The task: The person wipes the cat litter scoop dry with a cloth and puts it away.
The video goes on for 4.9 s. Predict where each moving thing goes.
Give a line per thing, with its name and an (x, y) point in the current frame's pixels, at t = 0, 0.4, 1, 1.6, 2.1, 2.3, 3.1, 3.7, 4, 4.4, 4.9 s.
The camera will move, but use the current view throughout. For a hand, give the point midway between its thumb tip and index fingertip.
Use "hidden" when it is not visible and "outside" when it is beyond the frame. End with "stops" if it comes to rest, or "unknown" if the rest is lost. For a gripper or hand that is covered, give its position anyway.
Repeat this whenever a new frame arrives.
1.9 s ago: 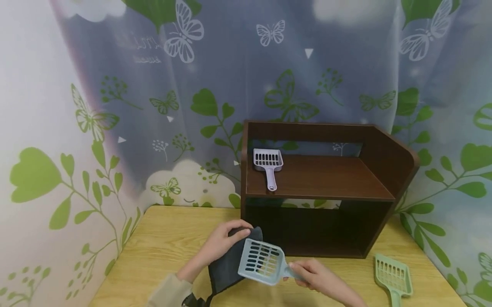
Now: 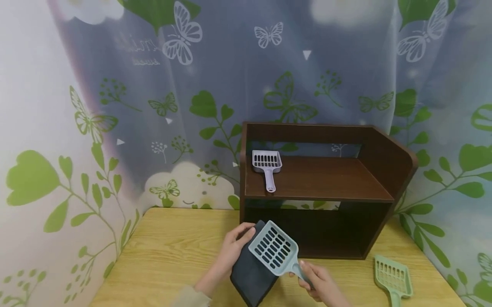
light blue litter scoop: (278, 253) (288, 241) (292, 231) (286, 238) (283, 253) (277, 259) (282, 253) (309, 233) (323, 200) (319, 167) (313, 163)
dark gray cloth: (251, 271) (265, 259) (276, 262) (269, 260) (256, 269) (252, 273) (248, 272) (247, 274) (247, 275) stops
left hand: (257, 224) (260, 217) (269, 224) (261, 221) (260, 224) (261, 224) (257, 230) (258, 238) (258, 240) (256, 240) (253, 241)
right hand: (294, 264) (294, 256) (291, 245) (288, 252) (294, 266) (291, 270) (297, 262) (321, 246) (330, 217) (324, 182) (315, 171)

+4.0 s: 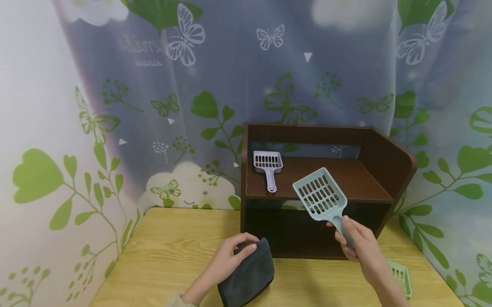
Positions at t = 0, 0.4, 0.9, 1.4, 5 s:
light blue litter scoop: (324, 200) (320, 167) (314, 164) stops
left hand: (259, 239) (257, 239) (254, 240) (254, 241) (247, 245)
right hand: (331, 217) (325, 182) (315, 172) (313, 174) unknown

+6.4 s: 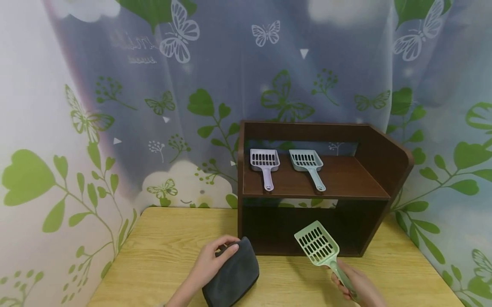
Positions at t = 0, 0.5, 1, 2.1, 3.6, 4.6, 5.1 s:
light green litter scoop: (321, 249) (288, 253) (275, 255) (267, 255) (264, 254) (277, 250) (274, 251)
dark gray cloth: (232, 273) (228, 256) (244, 257) (225, 236) (226, 264) (232, 238) (230, 236)
left hand: (241, 239) (235, 223) (265, 233) (263, 236) (249, 221) (275, 246) (265, 258)
right hand: (325, 258) (297, 258) (282, 259) (272, 256) (274, 256) (277, 253) (281, 253)

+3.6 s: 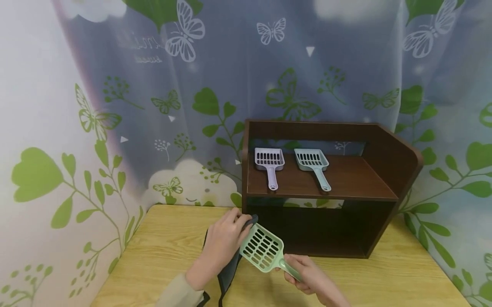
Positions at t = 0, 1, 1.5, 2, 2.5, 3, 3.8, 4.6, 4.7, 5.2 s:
light green litter scoop: (268, 253) (281, 250) (278, 251) (281, 250) (275, 242) (263, 253) (268, 253) (262, 270) (259, 273) (257, 278)
dark gray cloth: (230, 263) (236, 237) (234, 235) (227, 267) (239, 270) (238, 271) (238, 269) (230, 267) (232, 265) (227, 269)
left hand: (253, 221) (279, 245) (269, 257) (251, 241) (247, 230) (246, 223) (247, 222) (265, 237) (270, 242) (266, 242)
right hand: (278, 256) (281, 253) (285, 253) (291, 253) (286, 249) (277, 258) (281, 260) (279, 267) (278, 269) (279, 271)

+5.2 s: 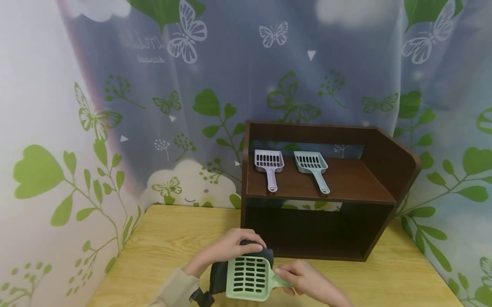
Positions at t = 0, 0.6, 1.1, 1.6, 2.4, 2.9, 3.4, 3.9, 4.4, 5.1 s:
light green litter scoop: (255, 279) (268, 279) (277, 265) (287, 254) (285, 243) (292, 232) (285, 244) (279, 256) (284, 255) (307, 243)
dark gray cloth: (225, 270) (228, 274) (246, 269) (257, 268) (267, 258) (278, 267) (268, 260) (260, 268) stops
left hand: (264, 243) (250, 238) (260, 225) (262, 225) (260, 219) (269, 229) (261, 220) (264, 221) (267, 223) (264, 234)
right hand: (277, 273) (290, 275) (296, 273) (298, 264) (287, 255) (290, 244) (287, 255) (288, 269) (292, 266) (314, 257)

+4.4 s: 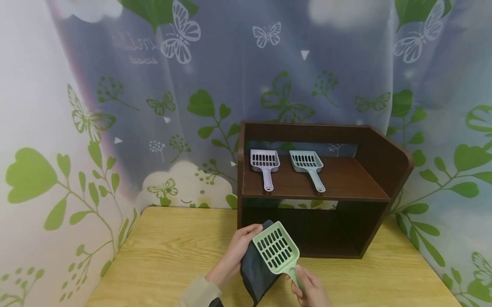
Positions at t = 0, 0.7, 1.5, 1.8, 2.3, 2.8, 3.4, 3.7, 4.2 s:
light green litter scoop: (281, 254) (303, 242) (335, 189) (346, 170) (350, 159) (351, 165) stops
dark gray cloth: (257, 268) (254, 268) (239, 273) (228, 273) (211, 271) (197, 268) (191, 271) (184, 271) hidden
left hand: (264, 223) (261, 233) (247, 237) (237, 236) (218, 233) (204, 230) (196, 233) (182, 233) unknown
right hand: (289, 265) (311, 256) (339, 205) (349, 186) (353, 171) (352, 171) (353, 170) (357, 170) unknown

